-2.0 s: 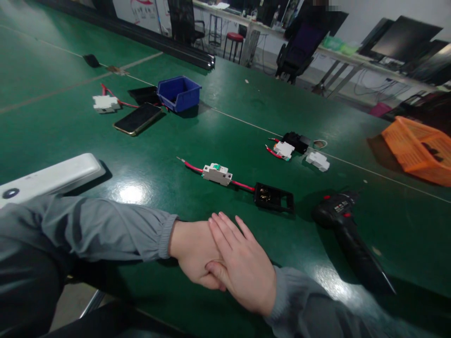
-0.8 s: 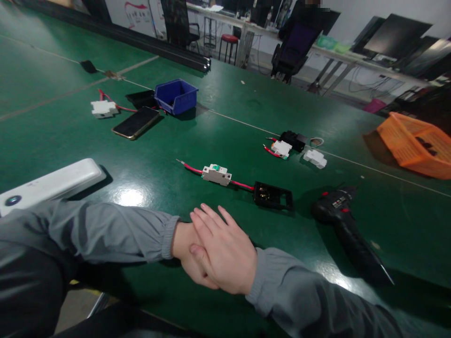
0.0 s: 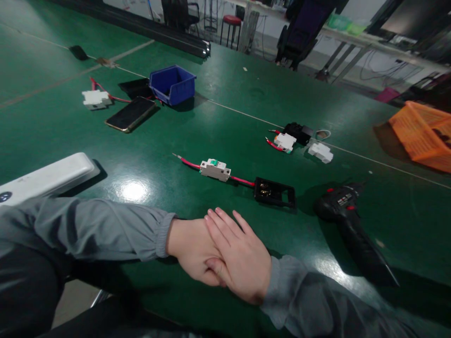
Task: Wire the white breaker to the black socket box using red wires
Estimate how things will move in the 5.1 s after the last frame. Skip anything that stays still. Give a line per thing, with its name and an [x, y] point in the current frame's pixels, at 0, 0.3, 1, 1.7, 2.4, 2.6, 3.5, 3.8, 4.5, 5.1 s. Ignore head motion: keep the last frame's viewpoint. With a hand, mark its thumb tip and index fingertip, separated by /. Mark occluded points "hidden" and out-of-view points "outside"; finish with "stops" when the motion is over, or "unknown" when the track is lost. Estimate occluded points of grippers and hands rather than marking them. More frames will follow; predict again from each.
wired breaker and black socket box assembly: [242, 181] [242, 181] [256, 186] [248, 184] [227, 141] [204, 127] [197, 118] stops
short red wire: [273, 146] [273, 146] [273, 146] [273, 146] [273, 146] [273, 146] [273, 146] [273, 146] [273, 146] [275, 155]
left hand: [222, 275]/[232, 270] [218, 278]/[227, 267] [251, 203]/[262, 194] [246, 194]/[254, 183] [226, 148]/[220, 142] [206, 132]/[199, 129] [201, 128]/[198, 106] [198, 131]/[200, 109] [195, 128]/[196, 109] [191, 125]/[191, 106]
right hand: [204, 260]/[204, 218] [202, 265]/[194, 227] unknown

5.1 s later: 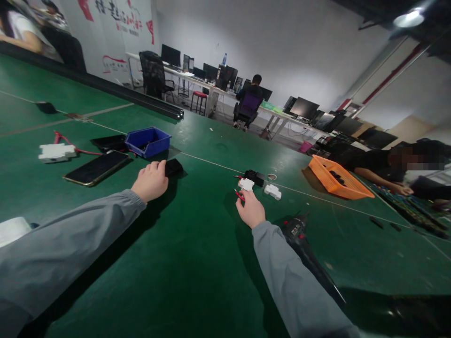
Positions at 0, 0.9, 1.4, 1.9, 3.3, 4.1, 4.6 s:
wired breaker and black socket box assembly: [171, 169] [178, 172] [179, 174] [181, 172] [184, 174] stops
white circuit breaker: [246, 184] [246, 184] [246, 184] [246, 184] [246, 184] [246, 184] [241, 194]
short red wire: [240, 197] [215, 225] [216, 223] [217, 223] [218, 223] [230, 266] [230, 266]
left hand: [164, 176]/[165, 160] [171, 180]/[174, 160] [167, 181]/[180, 165] [165, 180]/[181, 166] [178, 189]/[192, 174] [167, 186]/[187, 172] [167, 184]/[185, 172]
right hand: [239, 199]/[238, 194] [213, 224]/[215, 225] [214, 224]/[215, 224] [213, 224]/[214, 224] [214, 223]/[215, 224] [233, 202]/[234, 194] [229, 207]/[231, 198]

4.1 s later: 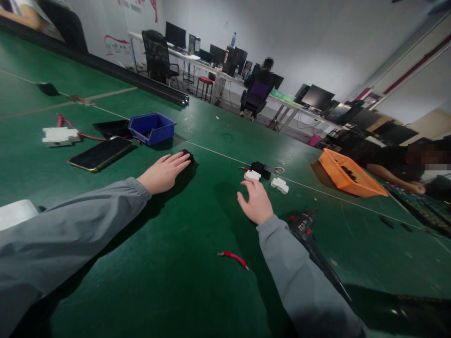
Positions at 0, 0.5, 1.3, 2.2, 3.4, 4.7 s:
white circuit breaker: [252, 176] [247, 187] [241, 238] stops
left hand: [172, 175]/[192, 162] [172, 173]/[190, 162] [180, 176]/[190, 161] [183, 177]/[193, 167] [187, 180]/[191, 168] [191, 183]/[186, 167]
right hand: [239, 194]/[240, 186] [235, 199]/[237, 191] [232, 203]/[230, 207] [231, 206]/[229, 210] stops

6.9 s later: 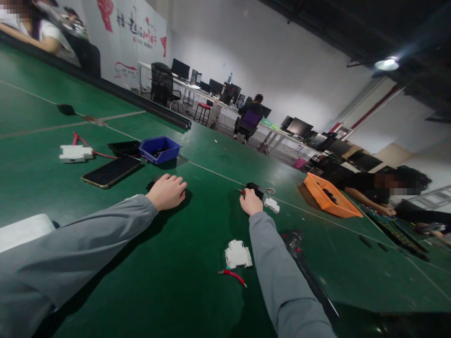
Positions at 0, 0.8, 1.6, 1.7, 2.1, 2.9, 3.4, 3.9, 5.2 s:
wired breaker and black socket box assembly: [151, 187] [151, 187] [151, 187] [151, 187] [151, 187] [154, 195] [155, 200] [157, 200] [163, 204]
short red wire: [242, 194] [228, 265] stops
black socket box: [255, 191] [255, 191] [239, 227] [246, 226] [240, 231] [237, 253] stops
left hand: [187, 192]/[183, 192] [186, 192]/[182, 191] [185, 192]/[182, 191] [185, 192]/[182, 191] [186, 192]/[181, 190] [186, 195]/[178, 192] [168, 193]/[170, 186] [147, 217]/[157, 207] [158, 216]/[168, 198]
right hand: [243, 195]/[244, 192] [222, 230]/[221, 225] [241, 233]/[242, 216] [248, 237]/[249, 220] [248, 239]/[245, 227] [247, 256]/[245, 236] [249, 250]/[245, 232] [248, 249]/[242, 233] [245, 250]/[239, 235]

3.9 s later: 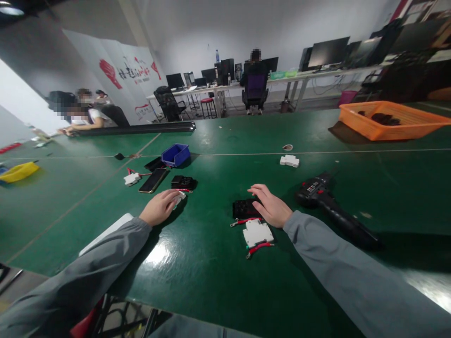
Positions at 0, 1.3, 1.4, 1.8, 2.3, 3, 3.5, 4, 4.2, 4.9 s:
wired breaker and black socket box assembly: [181, 190] [185, 191] [186, 190] [215, 174] [261, 157] [255, 157] stops
white circuit breaker: [257, 234] [257, 234] [257, 234] [257, 234] [257, 234] [257, 234] [255, 232] [256, 219] [257, 211] [256, 211]
short red wire: [259, 246] [259, 246] [259, 246] [259, 246] [259, 246] [259, 246] [255, 249] [248, 228] [248, 217] [247, 222]
short red wire: [245, 221] [245, 221] [245, 221] [245, 221] [245, 221] [245, 221] [245, 221] [244, 204] [249, 200] [246, 201]
black socket box: [247, 208] [247, 208] [247, 208] [247, 208] [247, 208] [245, 200] [235, 187] stops
left hand: [177, 202]/[182, 194] [184, 199]/[187, 186] [183, 194]/[182, 178] [212, 177]/[210, 164] [261, 158]/[259, 148] [227, 196]/[231, 189] [233, 229]/[238, 221] [231, 214]/[234, 216] [231, 213]/[233, 215] [220, 194]/[222, 196]
right hand: [254, 202]/[248, 192] [252, 203]/[247, 194] [252, 204]/[247, 194] [252, 204]/[247, 194] [252, 204]/[247, 193] [250, 206]/[248, 194] [258, 246]/[245, 220] [249, 227]/[247, 209] [252, 216]/[252, 200] [250, 220]/[253, 201]

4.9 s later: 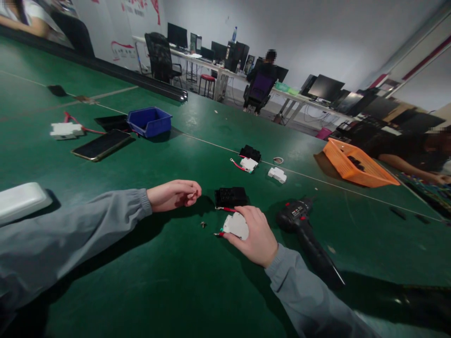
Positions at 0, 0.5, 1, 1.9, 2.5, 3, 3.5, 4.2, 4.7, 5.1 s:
short red wire: [221, 235] [220, 238] [220, 241] [226, 243] [226, 243] [226, 243] [227, 242] [242, 208] stops
short red wire: [227, 209] [231, 209] [223, 209] [225, 206] [240, 198] stops
black socket box: [231, 197] [231, 197] [231, 197] [231, 197] [245, 192] stops
left hand: [198, 192]/[199, 195] [198, 194]/[199, 196] [198, 194]/[199, 197] [198, 197]/[200, 199] [199, 199]/[200, 201] [200, 200]/[201, 203] [201, 201]/[201, 203] [199, 227]/[206, 225] [199, 226]/[201, 223] [196, 231]/[195, 228]
right hand: [225, 234]/[234, 210] [224, 234]/[236, 213] [224, 238]/[231, 213] [232, 224]/[233, 209] [240, 216]/[244, 204] [227, 251]/[222, 239] [232, 243]/[226, 239] [252, 210]/[247, 203] [251, 212]/[246, 206] [250, 212]/[245, 208]

